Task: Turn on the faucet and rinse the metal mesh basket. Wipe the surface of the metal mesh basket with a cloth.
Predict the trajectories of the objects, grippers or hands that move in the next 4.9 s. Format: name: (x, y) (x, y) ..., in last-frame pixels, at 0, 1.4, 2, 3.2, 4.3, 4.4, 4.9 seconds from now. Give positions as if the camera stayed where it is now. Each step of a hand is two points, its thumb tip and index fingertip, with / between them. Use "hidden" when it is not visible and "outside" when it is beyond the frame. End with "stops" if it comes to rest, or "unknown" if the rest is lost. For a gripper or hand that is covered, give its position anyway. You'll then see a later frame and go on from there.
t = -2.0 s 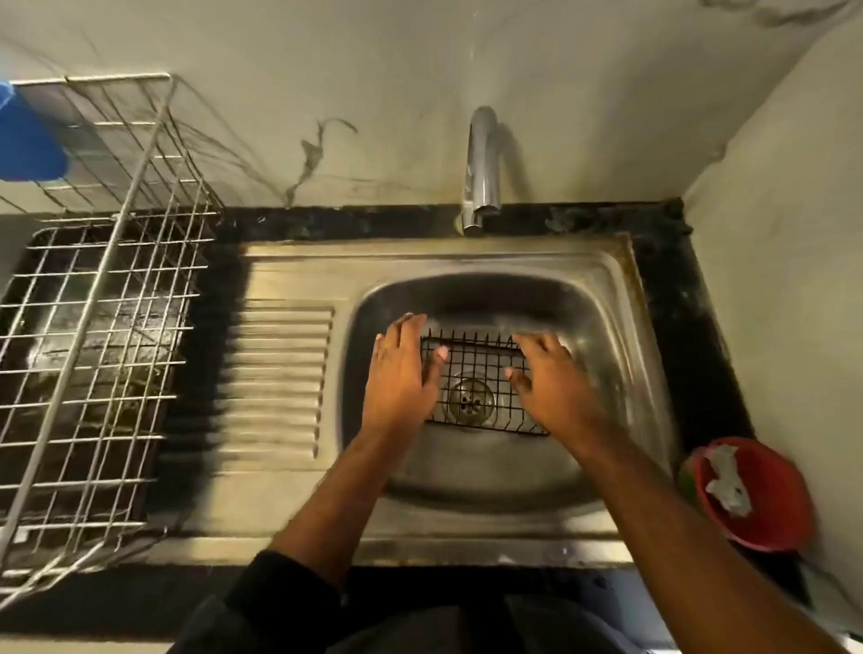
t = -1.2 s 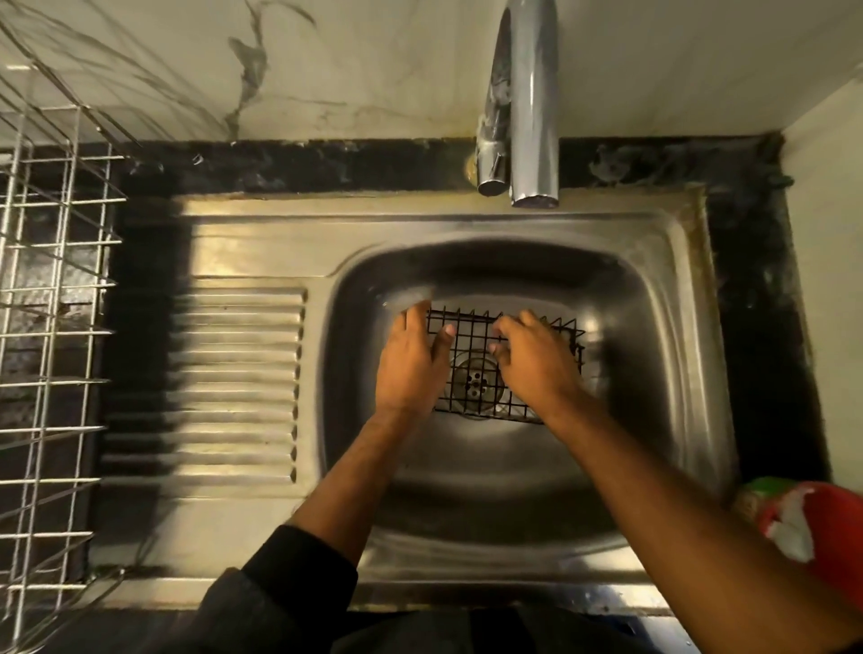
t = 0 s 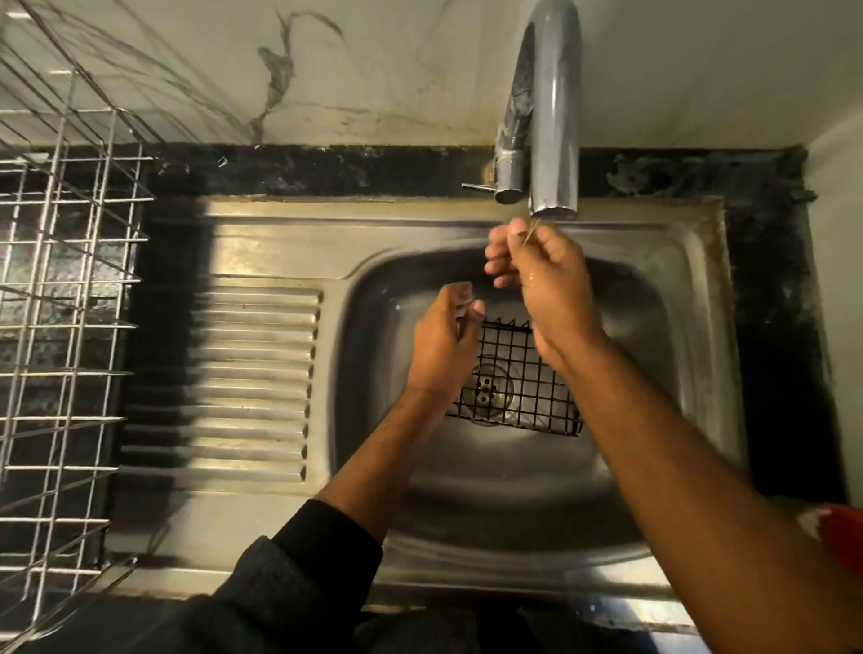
black wire mesh basket: (510, 378) (518, 340) (505, 412) (554, 394) (655, 511) (663, 515) (646, 503)
small pale green cloth: (813, 521) (813, 521) (813, 521) (813, 521) hidden hidden (838, 507)
left hand: (478, 302)/(471, 288) (539, 337)/(533, 295) (406, 336)/(456, 341) (564, 312)/(593, 331) (741, 497)/(633, 446) (745, 496)/(640, 444) (656, 460)/(624, 447)
right hand: (512, 229)/(490, 243) (603, 298)/(588, 275) (552, 210)/(509, 234) (639, 471)/(629, 434) (810, 567)/(815, 535) (825, 561)/(817, 536) outside

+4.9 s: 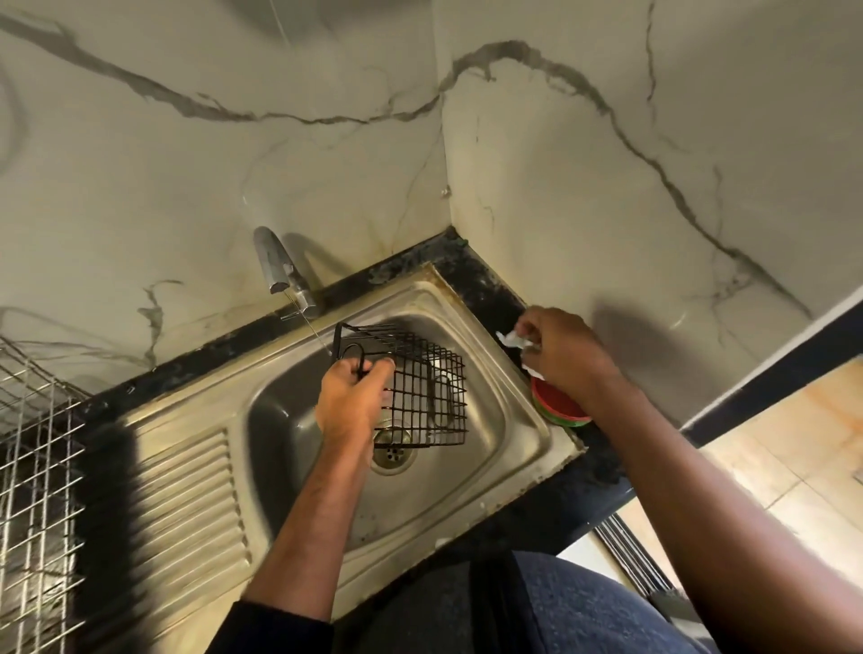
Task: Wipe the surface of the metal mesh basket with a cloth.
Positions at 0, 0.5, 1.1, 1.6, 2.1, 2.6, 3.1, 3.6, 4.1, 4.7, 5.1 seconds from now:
black wire mesh basket: (407, 386) (381, 429) (303, 424) (315, 406) (304, 403) (308, 395) (300, 419) (313, 406) (313, 401) (343, 414) (353, 425)
small pale green cloth: (519, 345) (303, 394) (342, 350) (278, 383) (334, 350) (250, 425) (349, 370) (250, 441) (266, 404) (383, 335) (340, 341)
left hand: (386, 358)/(379, 366) (287, 384)/(305, 397) (195, 419)/(214, 435) (208, 420)/(228, 424) (195, 430)/(210, 445) (193, 429)/(215, 440) (196, 448)/(209, 464) (203, 461)/(215, 475) (209, 456)/(218, 462) (203, 416)/(247, 415) (218, 407)/(275, 416)
right hand: (526, 352)/(517, 335) (332, 387)/(311, 366) (365, 345)/(350, 328) (314, 374)/(290, 375) (370, 347)/(340, 341) (316, 442)/(261, 446) (372, 362)/(353, 351) (332, 462)/(275, 455) (310, 436)/(276, 416) (415, 318)/(388, 295) (355, 382)/(294, 358)

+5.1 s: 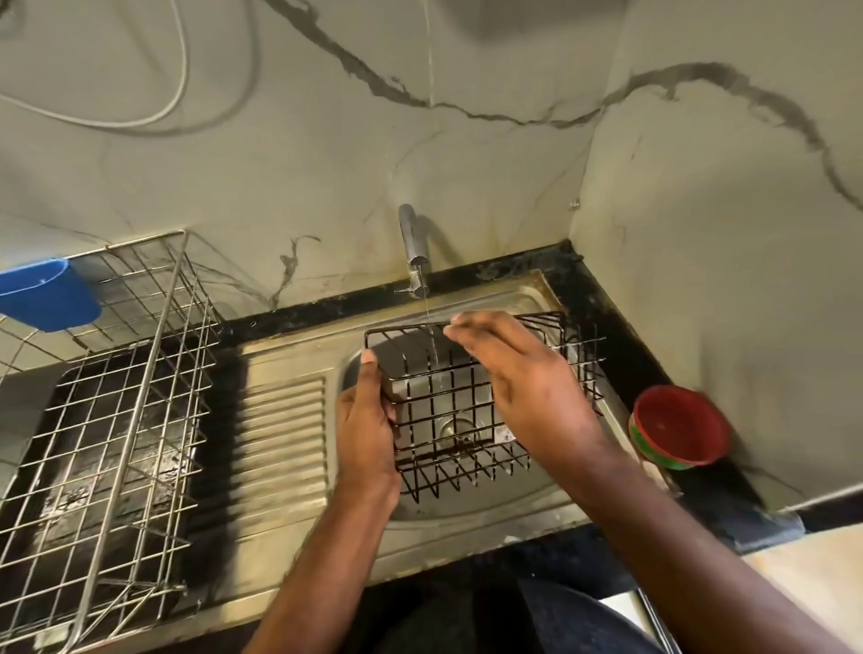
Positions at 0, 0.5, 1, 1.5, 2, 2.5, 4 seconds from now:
black wire mesh basket: (475, 401) (456, 377) (464, 392) (453, 401) (444, 410) (452, 403) (433, 371)
small pale green cloth: (498, 319) (450, 313) (512, 333) (466, 331) (408, 383) (520, 322) (471, 311)
left hand: (371, 352)/(401, 374) (376, 342)/(386, 413) (407, 359)/(397, 426) (398, 368)/(394, 437) (378, 370)/(383, 443) (350, 375)/(344, 400) (327, 371)/(348, 388)
right hand: (497, 360)/(450, 324) (483, 359)/(437, 331) (532, 319)/(499, 306) (520, 350)/(476, 332) (456, 411)/(401, 386) (573, 323)/(546, 313) (506, 343)/(481, 320)

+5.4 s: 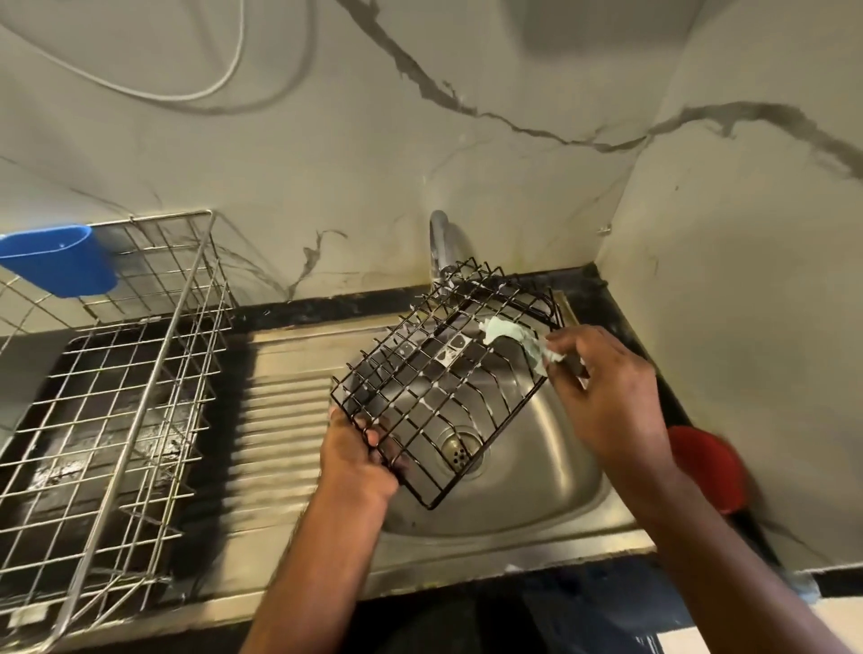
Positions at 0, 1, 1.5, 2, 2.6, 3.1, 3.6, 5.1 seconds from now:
black wire mesh basket: (448, 378) (446, 389) (454, 383) (443, 389) (445, 395) (457, 398) (437, 391) (438, 391)
small pale green cloth: (520, 340) (554, 343) (553, 343) (576, 330) (584, 347) (569, 317) (519, 337) (461, 403)
left hand: (346, 404)/(364, 424) (337, 421)/(363, 445) (357, 419)/(382, 442) (340, 424)/(367, 450) (346, 429)/(371, 453) (352, 433)/(375, 453) (349, 439)/(360, 450) (358, 432)/(384, 423)
right hand: (551, 361)/(551, 348) (587, 342)/(585, 325) (534, 357)/(539, 314) (577, 329)/(608, 293) (576, 334)/(574, 305) (579, 328)/(576, 294) (548, 349)/(531, 321) (489, 434)/(455, 416)

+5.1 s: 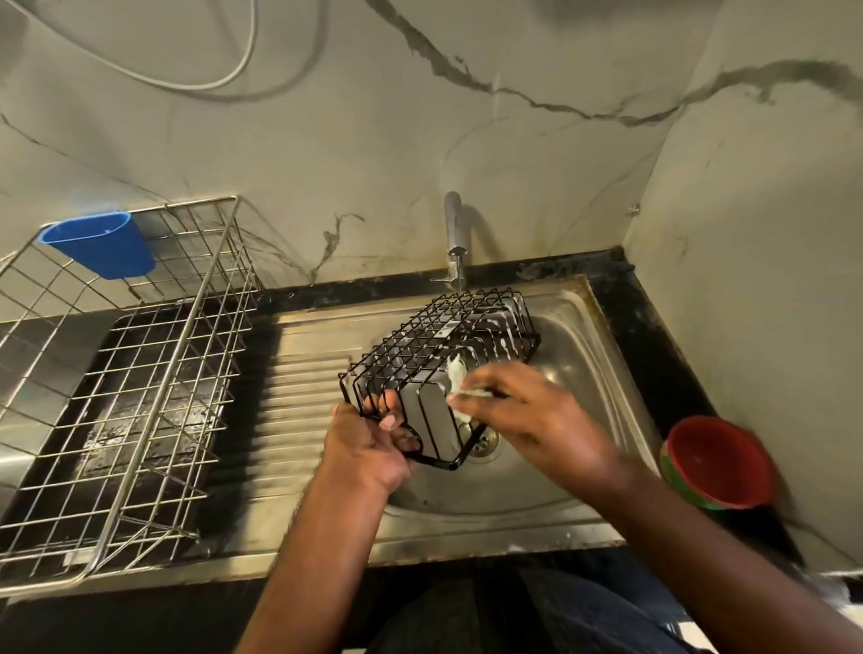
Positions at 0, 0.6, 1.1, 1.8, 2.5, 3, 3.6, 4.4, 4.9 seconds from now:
black wire mesh basket: (442, 371) (448, 384) (468, 388) (469, 406) (453, 401) (442, 402) (438, 391) (472, 413) (458, 387)
small pale green cloth: (458, 382) (560, 281) (441, 382) (423, 371) (465, 459) (448, 390) (452, 431) (484, 358) (488, 353)
left hand: (365, 408)/(387, 400) (347, 397)/(357, 423) (357, 354)/(388, 386) (353, 350)/(456, 389) (373, 351)/(470, 375) (350, 347)/(449, 375) (344, 341)/(435, 371) (393, 346)/(404, 387) (388, 349)/(399, 367)
right hand: (486, 413)/(451, 393) (575, 301)/(568, 273) (483, 391)/(435, 372) (459, 419)/(414, 391) (475, 470)/(441, 461) (481, 424)/(453, 412) (468, 437)/(442, 425) (485, 375)/(468, 339) (512, 371)/(488, 347)

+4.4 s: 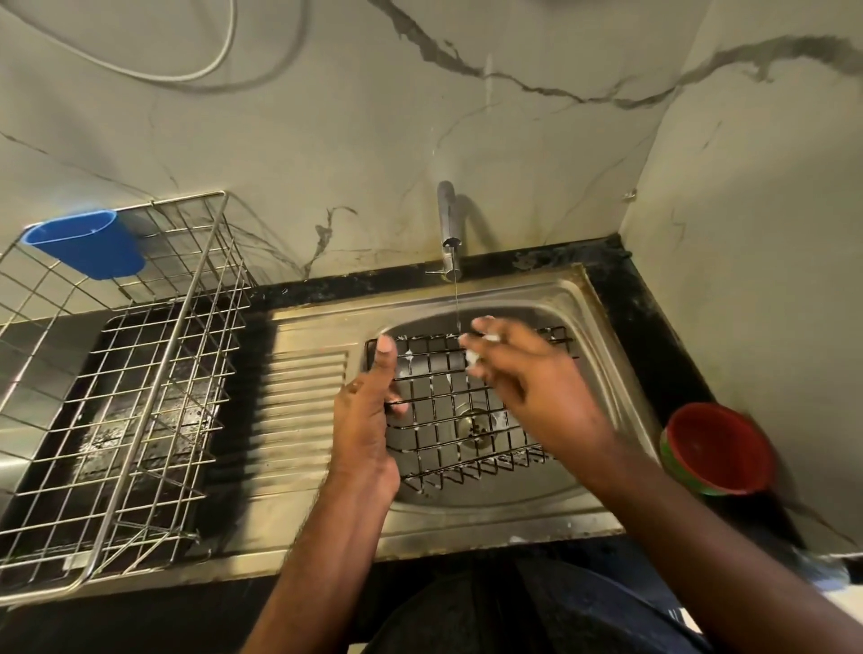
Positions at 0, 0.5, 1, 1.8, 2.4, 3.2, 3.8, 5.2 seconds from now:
black wire mesh basket: (469, 407) (455, 382) (462, 382) (448, 373) (456, 374) (470, 367) (472, 412) (466, 390)
small pale green cloth: (480, 351) (484, 345) (546, 278) (533, 309) (555, 304) (592, 353) (510, 346) (506, 309)
left hand: (387, 341)/(400, 382) (382, 344)/(394, 363) (385, 348)/(376, 384) (376, 345)/(368, 404) (389, 346)/(377, 415) (339, 355)/(386, 385) (453, 330)/(471, 354) (400, 336)/(408, 355)
right hand: (482, 368)/(463, 332) (509, 363)/(484, 339) (556, 290)/(549, 267) (560, 317)/(527, 302) (582, 311)/(549, 293) (565, 301)/(554, 320) (478, 337)/(490, 361) (537, 319)/(517, 297)

